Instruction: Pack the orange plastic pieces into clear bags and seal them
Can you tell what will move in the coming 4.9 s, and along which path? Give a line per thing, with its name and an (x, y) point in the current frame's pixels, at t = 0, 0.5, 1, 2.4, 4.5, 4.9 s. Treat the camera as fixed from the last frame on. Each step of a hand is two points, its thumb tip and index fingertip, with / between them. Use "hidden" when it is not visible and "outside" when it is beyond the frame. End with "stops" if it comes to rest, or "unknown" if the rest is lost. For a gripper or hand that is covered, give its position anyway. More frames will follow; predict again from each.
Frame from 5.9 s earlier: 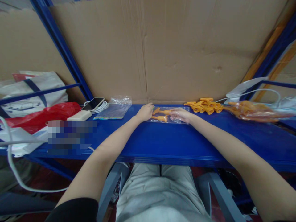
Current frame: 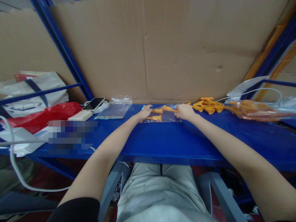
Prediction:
clear plastic bag with orange pieces: (161, 114) (161, 114) (161, 114) (162, 115) (153, 110) (152, 110)
orange plastic piece: (170, 109) (169, 110) (170, 111) (164, 112) (151, 108) (151, 108)
orange plastic piece: hidden hidden hidden hidden (190, 106) (179, 110)
left hand: (150, 109)/(152, 106) (152, 109)/(153, 107) (152, 109)/(154, 109) (156, 109)/(156, 106) (146, 107)/(147, 104) (146, 108)/(146, 105)
right hand: (176, 112)/(177, 111) (176, 113)/(176, 112) (178, 113)/(177, 112) (170, 113)/(170, 110) (192, 109)/(194, 106) (186, 103)/(184, 105)

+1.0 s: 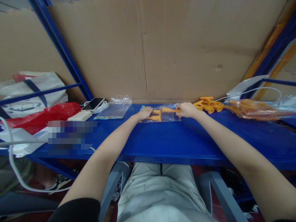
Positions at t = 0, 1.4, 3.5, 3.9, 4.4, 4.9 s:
clear plastic bag with orange pieces: (161, 113) (162, 114) (152, 110) (152, 110) (152, 110) (154, 111)
orange plastic piece: (170, 110) (164, 112) (151, 108) (151, 108) (151, 108) (154, 109)
orange plastic piece: hidden hidden (190, 105) (179, 109) (179, 111) (175, 106)
left hand: (151, 109)/(153, 109) (155, 109)/(156, 106) (146, 107)/(147, 104) stops
right hand: (177, 113)/(177, 112) (170, 112)/(170, 110) (192, 109)/(193, 105) (185, 103)/(184, 105) (183, 111)/(181, 110) (178, 107)/(178, 108)

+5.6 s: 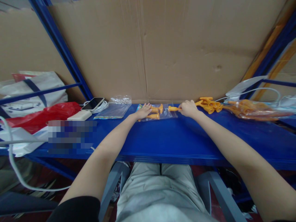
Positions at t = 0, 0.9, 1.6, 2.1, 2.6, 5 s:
orange plastic piece: (175, 109) (165, 111) (169, 114) (167, 111) (165, 111) hidden
left hand: (151, 109)/(152, 105) (154, 108)/(155, 106) (155, 108)/(156, 106) (157, 104)/(158, 104) (154, 100)/(158, 103) (150, 104)/(151, 104)
right hand: (179, 109)/(179, 110) (169, 112)/(168, 112) (176, 111)/(176, 113) (174, 112)/(170, 110) (170, 110)/(171, 111) (195, 109)/(196, 105)

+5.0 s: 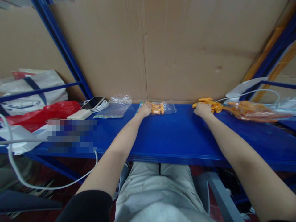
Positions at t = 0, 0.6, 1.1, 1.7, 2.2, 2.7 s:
clear plastic bag with orange pieces: (158, 108) (158, 108) (158, 108) (160, 108) (164, 110) hidden
orange plastic piece: (197, 106) (178, 114) (182, 112) (179, 105) (176, 107) (176, 109)
right hand: (194, 109)/(196, 106) (183, 111)/(177, 111) (189, 112)/(186, 111) (186, 108)/(184, 107) (182, 109)/(180, 107) (178, 109)/(175, 108)

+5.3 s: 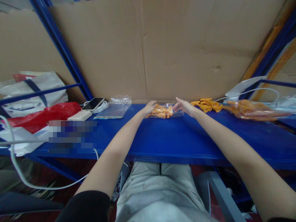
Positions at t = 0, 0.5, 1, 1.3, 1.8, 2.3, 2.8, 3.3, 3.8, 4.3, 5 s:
clear plastic bag with orange pieces: (163, 111) (164, 111) (164, 110) (165, 110) (167, 114) (168, 118) (166, 118) (166, 118) (164, 117) stops
right hand: (171, 101)/(173, 109) (171, 107)/(174, 106) (172, 107)/(176, 102) (175, 105)/(178, 101) (184, 100)/(184, 100) (178, 105)/(179, 111) (177, 107)/(178, 106) (176, 107)/(176, 107) (171, 109)/(172, 108) (173, 109)/(173, 107) (165, 106)/(171, 107)

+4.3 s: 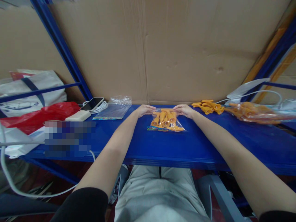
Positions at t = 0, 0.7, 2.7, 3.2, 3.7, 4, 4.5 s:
clear plastic bag with orange pieces: (166, 120) (164, 120) hidden hidden (257, 106) stops
stack of empty clear bags: (114, 109) (114, 109) (114, 109) (114, 109) (114, 109) (114, 109) (121, 110)
left hand: (154, 110)/(155, 108) (152, 106)/(156, 109) (149, 109)/(152, 110) (149, 109)/(153, 110) (146, 108)/(146, 105) (139, 107)/(133, 102) (142, 110)/(140, 109)
right hand: (173, 111)/(174, 109) (165, 107)/(172, 108) unknown

